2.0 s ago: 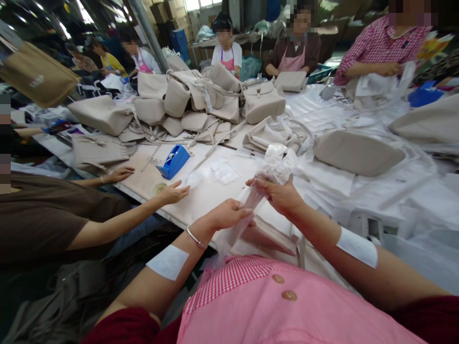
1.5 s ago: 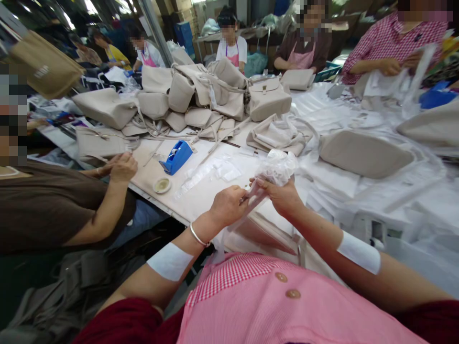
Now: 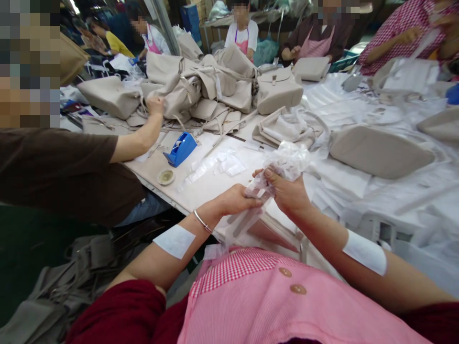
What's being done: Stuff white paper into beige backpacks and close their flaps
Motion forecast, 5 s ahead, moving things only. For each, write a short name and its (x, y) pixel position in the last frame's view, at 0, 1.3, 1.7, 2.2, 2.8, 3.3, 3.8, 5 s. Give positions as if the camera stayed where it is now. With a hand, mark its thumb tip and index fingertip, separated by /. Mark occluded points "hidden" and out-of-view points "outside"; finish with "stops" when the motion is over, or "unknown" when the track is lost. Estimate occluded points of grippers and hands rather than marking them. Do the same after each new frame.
strap in translucent white sleeve: (274, 174) (269, 180) (267, 179) (270, 176) (271, 175) (267, 180) (270, 177) (264, 179)
left hand: (262, 204)/(256, 208) (266, 204)/(265, 209) (258, 196)/(257, 204) (249, 196)/(246, 198) (260, 207)/(260, 213) (265, 203)/(262, 206) (259, 205)/(257, 208) (265, 199)/(261, 197)
right hand: (266, 171)/(265, 170) (262, 178)/(257, 176) (260, 180)/(257, 178) (261, 175)/(264, 174) (263, 170)/(265, 169) (255, 184)/(256, 182) (256, 181)/(257, 177) (255, 181)/(253, 179)

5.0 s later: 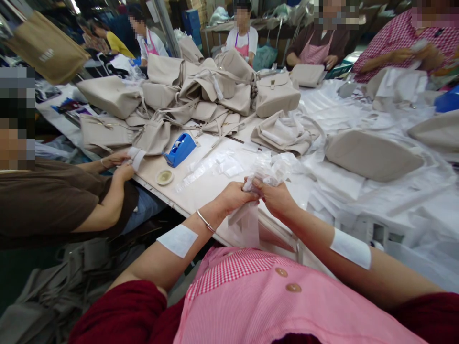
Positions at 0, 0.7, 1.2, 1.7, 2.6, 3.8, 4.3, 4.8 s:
strap in translucent white sleeve: (263, 180) (269, 177) (271, 173) (275, 170) (274, 170) (267, 177) (271, 175) (273, 179)
left hand: (263, 199)/(259, 197) (242, 205)/(243, 208) (250, 197)/(238, 207) (255, 194)/(243, 206) (247, 196)/(246, 191) (258, 198)/(256, 209) (243, 198)/(238, 206) (249, 200)/(245, 210)
right hand: (253, 181)/(251, 179) (267, 166)/(269, 163) unknown

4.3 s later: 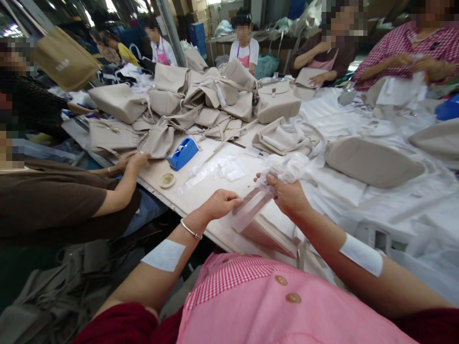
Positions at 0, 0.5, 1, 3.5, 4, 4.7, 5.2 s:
strap in translucent white sleeve: (271, 180) (272, 183) (275, 184) (286, 126) (317, 170) (295, 179) (294, 184)
left hand: (244, 202)/(238, 209) (250, 203)/(245, 213) (256, 221)/(254, 225) (295, 129)/(283, 134) (269, 162)/(261, 158) (299, 197)/(301, 198) (297, 197)/(288, 196)
right hand: (268, 175)/(267, 172) (268, 178)/(266, 176) (269, 181)/(267, 178) (316, 186)/(303, 193) (310, 193)/(308, 201) (306, 197)/(297, 205) (296, 207)/(290, 209)

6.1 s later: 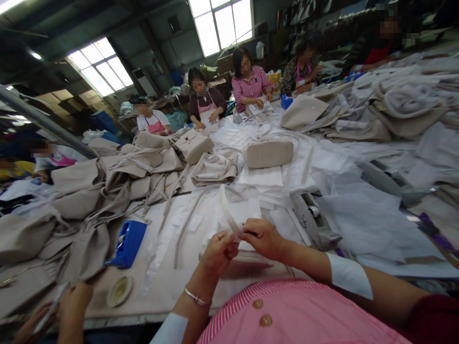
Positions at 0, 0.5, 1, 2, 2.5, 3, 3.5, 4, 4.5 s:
strap in translucent white sleeve: (229, 220) (234, 218) (233, 218) (237, 218) (243, 216) (242, 210) (243, 208) (245, 209) (248, 205)
left hand: (237, 234)/(237, 241) (249, 238)/(249, 237) (242, 229)/(240, 236) (244, 233)/(243, 237) (248, 229)/(240, 237) (245, 212)/(239, 219) (244, 207)/(239, 217) (248, 212)/(240, 219) (245, 202)/(247, 212)
right hand: (242, 235)/(247, 242) (242, 228)/(250, 234) (242, 228)/(250, 237) (240, 226)/(249, 228) (245, 216)/(251, 224) (245, 221)/(251, 226) (245, 217)/(252, 218) (246, 204)/(252, 208) (245, 207)/(252, 212)

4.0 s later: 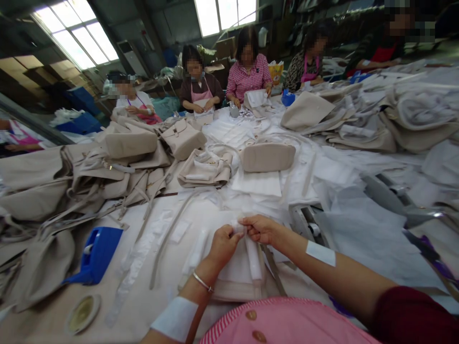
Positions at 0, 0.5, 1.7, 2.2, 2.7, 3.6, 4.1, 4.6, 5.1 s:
strap in translucent white sleeve: (239, 227) (242, 222) (249, 259) (245, 269) (245, 269) (241, 265) (239, 266) (237, 265) (235, 267)
left hand: (242, 233)/(232, 241) (239, 219)/(241, 231) (248, 272)/(243, 280) (241, 274)/(243, 280) (247, 273)/(245, 268) (246, 273)/(248, 277) (244, 276)/(246, 277) (243, 278)/(244, 281) (242, 280)/(243, 280)
right hand: (240, 221)/(246, 226) (238, 225)/(246, 232) (251, 220)/(258, 223) (245, 270)/(250, 270) (240, 271)/(245, 271) (251, 251)/(257, 262) (239, 229)/(235, 230) (244, 226)/(241, 228) (241, 234)/(232, 236)

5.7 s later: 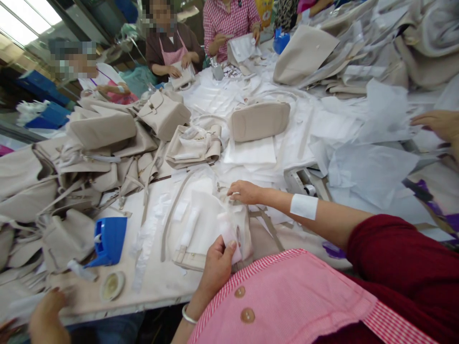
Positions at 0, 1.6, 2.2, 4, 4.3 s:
strap in translucent white sleeve: (229, 234) (232, 229) (233, 224) (239, 248) (235, 244)
left hand: (235, 242)/(237, 241) (234, 242)/(233, 240) (231, 227)/(233, 230) (237, 258)/(239, 266) (233, 254)/(234, 265)

